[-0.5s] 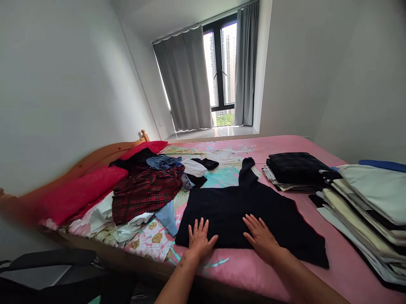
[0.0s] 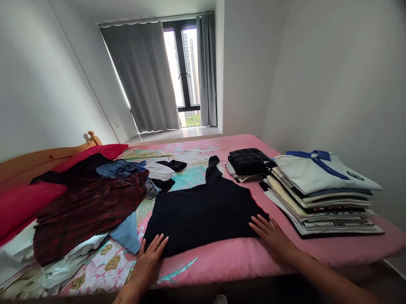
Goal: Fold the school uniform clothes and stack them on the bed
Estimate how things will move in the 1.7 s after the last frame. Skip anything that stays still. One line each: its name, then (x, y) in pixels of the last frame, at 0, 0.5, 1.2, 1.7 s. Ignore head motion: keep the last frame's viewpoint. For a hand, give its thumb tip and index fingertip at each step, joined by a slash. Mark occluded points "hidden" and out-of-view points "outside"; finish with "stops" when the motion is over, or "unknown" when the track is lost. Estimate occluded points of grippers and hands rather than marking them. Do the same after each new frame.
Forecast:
dark navy cardigan with red trim: (204, 215) (205, 215) (213, 236) (207, 229)
left hand: (152, 258)/(167, 238) (151, 255)/(166, 235) (164, 270)/(181, 253) (181, 235)/(180, 224)
right hand: (272, 239)/(250, 224) (257, 227)/(239, 220) (244, 245)/(236, 235) (224, 212)/(222, 205)

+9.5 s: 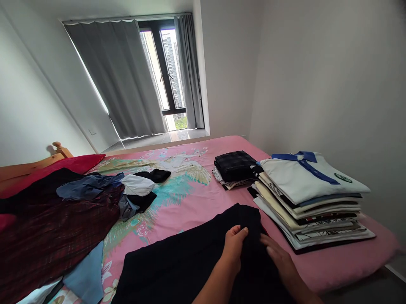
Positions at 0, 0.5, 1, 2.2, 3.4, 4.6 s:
dark navy cardigan with red trim: (203, 263) (203, 262) (208, 257) (206, 264) (199, 273) outside
right hand: (265, 245)/(256, 237) (251, 208)/(248, 209) (235, 201)/(240, 208) (233, 215)/(231, 205) (264, 252)/(257, 247) outside

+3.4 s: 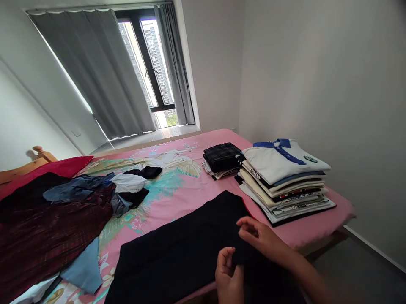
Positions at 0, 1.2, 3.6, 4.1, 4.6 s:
dark navy cardigan with red trim: (185, 252) (182, 282) (196, 256) (201, 255) (198, 257)
left hand: (242, 265)/(234, 251) outside/(266, 300) (150, 255)/(145, 263) (138, 262)/(130, 271) (131, 269)/(136, 259)
right hand: (239, 227)/(236, 224) outside/(284, 303) unknown

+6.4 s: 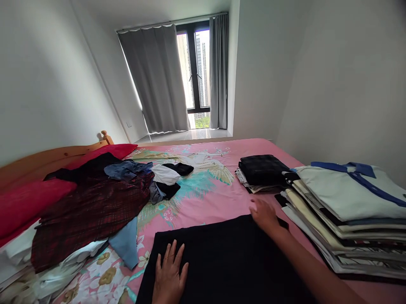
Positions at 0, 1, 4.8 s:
dark navy cardigan with red trim: (225, 265) (223, 274) (272, 253)
left hand: (182, 263)/(184, 245) (135, 273)/(143, 263) (278, 245)/(273, 228)
right hand: (251, 210)/(250, 203) (191, 270)/(189, 254) (260, 244)/(261, 234)

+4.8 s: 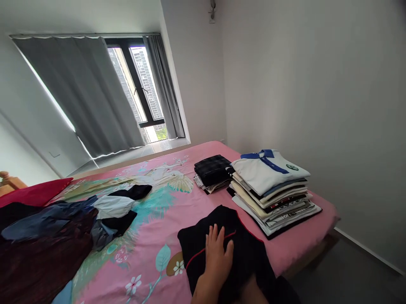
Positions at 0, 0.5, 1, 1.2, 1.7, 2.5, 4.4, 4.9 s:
dark navy cardigan with red trim: (222, 252) (224, 243) (225, 246) (223, 248) (225, 255) (220, 255) (213, 258) (151, 207)
left hand: (226, 241)/(222, 226) (231, 242)/(227, 227) (233, 244)/(229, 229) (234, 246)/(229, 230) (228, 256)/(222, 236) (226, 272)/(219, 245) outside/(203, 290) (122, 241)/(133, 225)

